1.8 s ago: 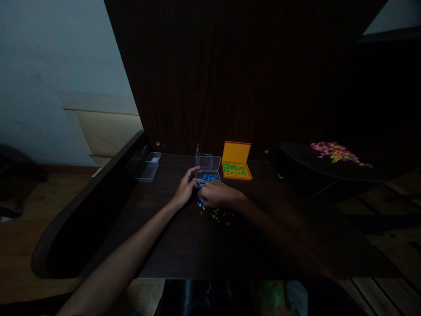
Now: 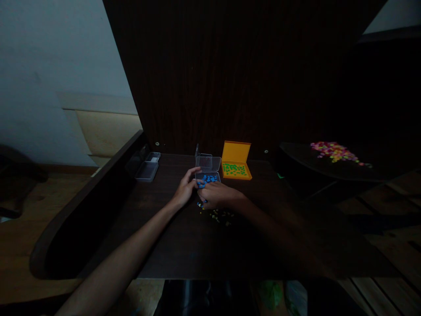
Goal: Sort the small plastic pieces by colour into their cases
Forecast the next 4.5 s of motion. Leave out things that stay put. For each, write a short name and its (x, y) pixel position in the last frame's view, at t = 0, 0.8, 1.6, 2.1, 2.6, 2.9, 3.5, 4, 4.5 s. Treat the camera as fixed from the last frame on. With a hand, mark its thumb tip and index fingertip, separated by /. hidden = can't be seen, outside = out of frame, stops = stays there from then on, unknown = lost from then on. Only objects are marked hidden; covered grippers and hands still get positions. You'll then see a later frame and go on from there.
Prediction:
clear hinged case of blue pieces: (209, 174) (208, 182) stops
pinch of blue plastic pieces: (206, 201) (205, 184) hidden hidden hidden hidden hidden hidden hidden
right hand: (205, 204)/(204, 201) (203, 184)/(204, 183) stops

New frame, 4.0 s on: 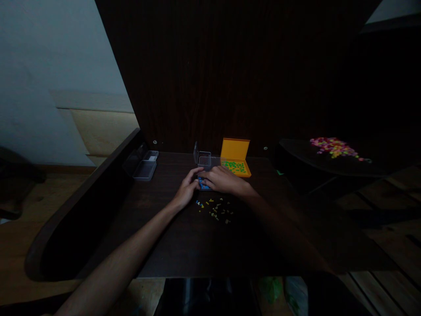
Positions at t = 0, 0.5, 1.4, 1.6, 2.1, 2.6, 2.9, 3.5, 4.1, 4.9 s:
clear hinged case of blue pieces: (207, 182) (207, 182) (207, 173) (207, 173) (207, 173) (208, 180) (208, 181) (207, 180) (206, 172) (208, 181)
small light blue plastic piece: (199, 202) (199, 202) (199, 202) (199, 202) (201, 205) (207, 180) hidden hidden hidden hidden
right hand: (203, 181)/(201, 178) (202, 181)/(201, 180) (204, 201)/(203, 204) (203, 202)/(203, 205) (202, 209)/(200, 204) (208, 182)/(208, 182) (206, 179)/(205, 175) (207, 183)/(206, 184) (199, 200)/(198, 202) (205, 179)/(203, 176)

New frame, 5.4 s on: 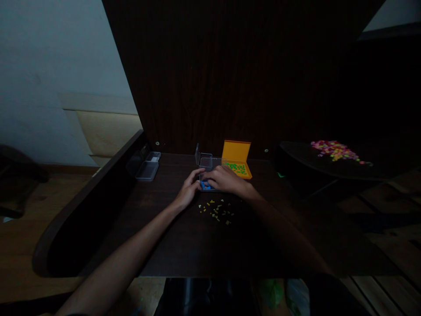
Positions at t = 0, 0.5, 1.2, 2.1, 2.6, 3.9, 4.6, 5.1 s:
clear hinged case of blue pieces: (209, 182) (212, 179) (212, 178) (178, 168) (181, 160) (184, 158) stops
empty clear hinged case: (144, 170) (144, 170) (144, 170) (144, 170) (144, 170) (144, 170) (148, 171) (210, 173)
left hand: (200, 187)/(205, 171) (199, 186)/(203, 171) (198, 186)/(204, 175) (181, 180)/(159, 168) (189, 168)/(167, 156) (177, 172)/(169, 164) (157, 183)/(154, 185) (204, 192)/(204, 191)
right hand: (208, 181)/(204, 181) (220, 171)/(213, 171) (239, 186)/(233, 185) (238, 188)/(231, 187) (238, 188)/(231, 188) (237, 190)/(230, 189) (239, 188)/(231, 187) (240, 186)/(232, 186)

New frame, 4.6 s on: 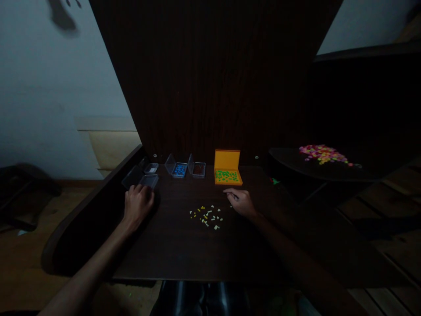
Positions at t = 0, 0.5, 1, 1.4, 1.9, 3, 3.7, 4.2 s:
empty clear hinged case: (143, 180) (197, 180) (207, 184) (207, 186) stops
left hand: (152, 192)/(150, 193) (193, 198)/(194, 197) (201, 197)/(202, 198) (201, 199)/(204, 199) (196, 198)/(203, 196) (189, 214)/(193, 214) (193, 212)/(194, 212) (200, 213)/(202, 211)
right hand: (229, 194)/(223, 194) (230, 192)/(224, 193) (229, 199)/(225, 203) (224, 204)/(218, 207) (218, 210)/(211, 211) (212, 224)/(205, 221) (213, 226)/(207, 224) (216, 226)/(213, 227)

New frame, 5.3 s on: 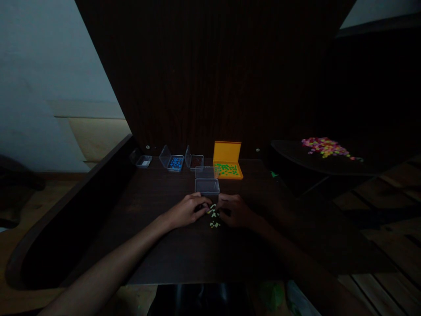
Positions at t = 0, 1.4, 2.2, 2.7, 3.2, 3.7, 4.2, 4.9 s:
left hand: (208, 211)/(213, 208) (198, 204)/(206, 201) (202, 221)/(203, 225) (200, 216)/(200, 218) (195, 194)/(200, 188) stops
right hand: (220, 212)/(216, 213) (214, 226)/(203, 219) (226, 201)/(222, 202) (224, 203)/(221, 204) (218, 214)/(215, 206) (215, 225)/(210, 215) (215, 218)/(212, 218) (216, 215)/(211, 214)

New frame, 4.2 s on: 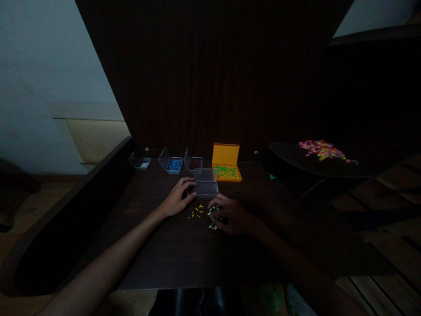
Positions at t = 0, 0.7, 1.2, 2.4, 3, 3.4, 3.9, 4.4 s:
right hand: (214, 220)/(211, 220) (215, 217)/(210, 217) (218, 216)/(212, 216) (218, 214)/(214, 215) (218, 213)/(212, 214) (217, 209)/(213, 210) (216, 210)/(213, 209) (216, 218)/(213, 218)

